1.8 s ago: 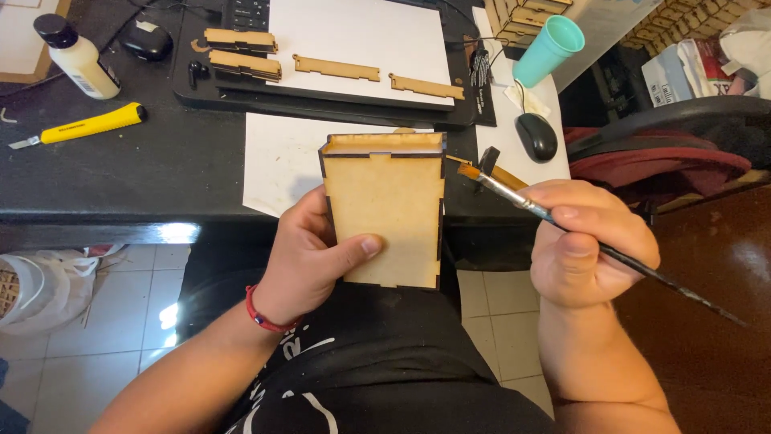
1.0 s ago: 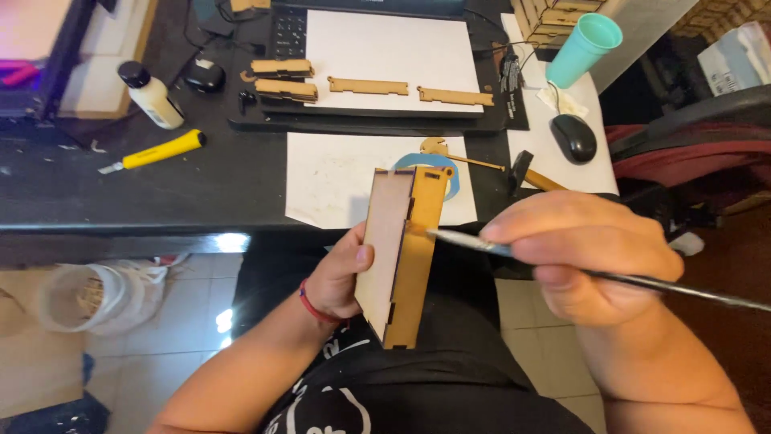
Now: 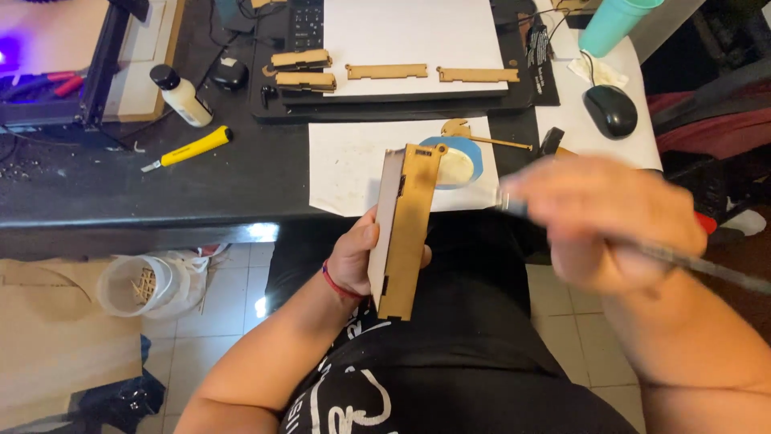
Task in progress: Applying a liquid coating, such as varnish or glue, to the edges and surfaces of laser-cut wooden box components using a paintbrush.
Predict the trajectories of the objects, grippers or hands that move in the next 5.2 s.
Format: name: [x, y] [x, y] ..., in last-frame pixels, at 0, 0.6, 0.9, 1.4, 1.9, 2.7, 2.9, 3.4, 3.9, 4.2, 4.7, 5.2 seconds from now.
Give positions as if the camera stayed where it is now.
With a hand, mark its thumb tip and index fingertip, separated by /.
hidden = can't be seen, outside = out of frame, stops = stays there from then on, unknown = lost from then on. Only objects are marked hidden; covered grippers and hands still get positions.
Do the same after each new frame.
laser-cut wooden box: [405, 229] [400, 180] [401, 174] [405, 184] [403, 179] [390, 167] [383, 152] [370, 144] [359, 141] [349, 137] [320, 137] [333, 150]
black-handled paintbrush: [614, 239] [549, 283] [552, 262] [547, 262] [537, 271] [562, 209] [571, 220] [491, 259] [536, 232] [475, 294] [548, 102] [506, 155]
left hand: [376, 231]/[412, 215] [371, 199]/[409, 179] [371, 197]/[412, 171] [375, 201]/[411, 177] [374, 196]/[410, 172] [367, 188]/[407, 161] [365, 175]/[397, 149] [355, 167]/[371, 138] [342, 158]/[364, 137] [331, 155]/[354, 135] [312, 157]/[326, 137] [324, 170]/[335, 151]
right hand: [544, 234]/[526, 219] [499, 272]/[479, 256] [516, 257]/[497, 246] [499, 250]/[482, 251] [486, 266]/[466, 262] [523, 225]/[505, 219] [525, 223]/[509, 214] [447, 229]/[440, 212] [444, 213]/[433, 204] [430, 263]/[413, 243] [501, 108]/[494, 107] [483, 161]/[475, 159]

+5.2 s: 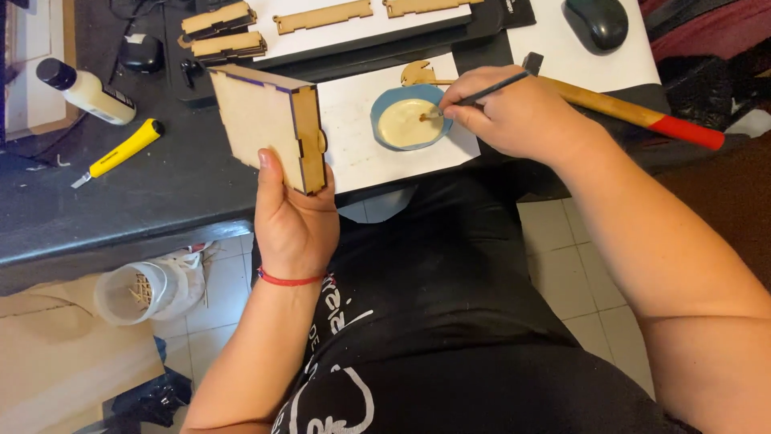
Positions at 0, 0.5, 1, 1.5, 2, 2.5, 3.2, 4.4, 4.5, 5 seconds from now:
laser-cut wooden box: [270, 128] [279, 125] [299, 129] [298, 131] [312, 132] [313, 133] [292, 131] [300, 129] [305, 132] [299, 130]
black-handled paintbrush: [477, 96] [538, 50] [447, 177] [488, 157] [506, 185] [478, 220] [459, 255] [464, 252] [471, 227] [441, 300]
left hand: [262, 155]/[276, 127] [264, 151]/[281, 121] [276, 153]/[302, 121] [278, 158]/[308, 127] [286, 161]/[316, 133] [287, 157]/[321, 130] [275, 157]/[301, 125] [284, 157]/[309, 123] [285, 157]/[309, 123] [279, 154]/[310, 121]
right hand: [451, 108]/[443, 107] [514, 39]/[501, 55] [390, 162]/[380, 145] [402, 135]/[395, 129] [427, 179]/[403, 165] [401, 196]/[385, 190] [381, 239]/[374, 226] [389, 210]/[382, 194] [395, 187]/[391, 174] [377, 265]/[368, 251]

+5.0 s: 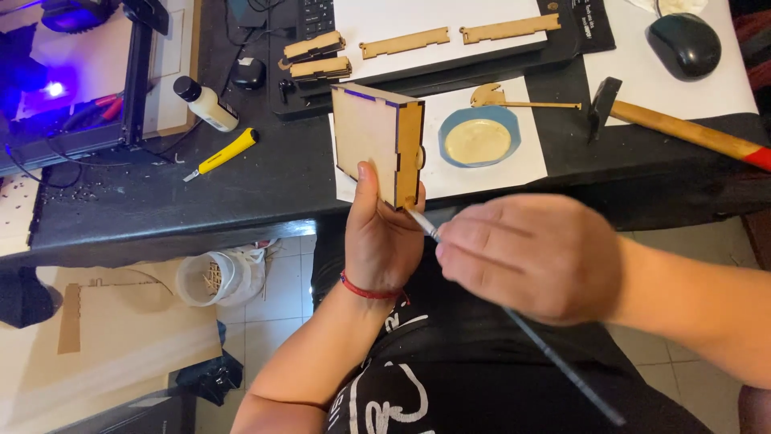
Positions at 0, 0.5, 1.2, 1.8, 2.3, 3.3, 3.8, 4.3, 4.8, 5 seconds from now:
laser-cut wooden box: [378, 145] [389, 147] [382, 138] [377, 139] [376, 147] [385, 199] [390, 214] [401, 202] [399, 139] [397, 126]
black-handled paintbrush: [506, 310] [537, 279] [547, 243] [579, 144] [588, 94] [586, 158] [637, 143] [604, 255] [602, 209] [598, 245]
left hand: [360, 164]/[388, 137] [368, 168]/[394, 141] [362, 158]/[389, 142] [358, 156]/[382, 142] [354, 166]/[384, 150] [367, 214]/[407, 187] [371, 213]/[409, 187] [377, 212]/[409, 189] [380, 168]/[413, 137] [381, 150]/[406, 125]
right hand: [447, 270]/[438, 257] [482, 235]/[458, 217] [486, 213]/[465, 192] [491, 129]/[471, 114] [536, 101]/[512, 87] [512, 161]/[491, 151] [564, 132]/[535, 121] [505, 218]/[502, 212] [547, 212]/[526, 198] [532, 228]/[512, 210]

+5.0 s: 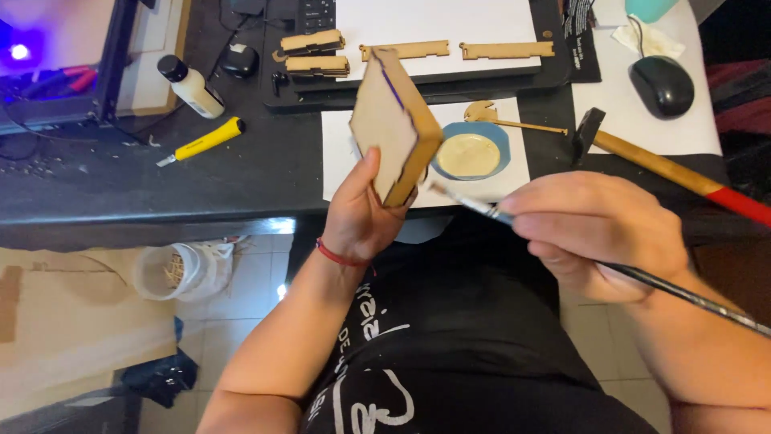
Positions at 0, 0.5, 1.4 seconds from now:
laser-cut wooden box: [395, 127] [355, 120] [363, 131]
black-handled paintbrush: [596, 260] [598, 157] [565, 156]
left hand: [377, 149]/[404, 127] [356, 143]/[349, 119] [374, 152]/[351, 124]
right hand: [533, 239]/[513, 219] [556, 156]/[544, 156] [524, 157]/[522, 156]

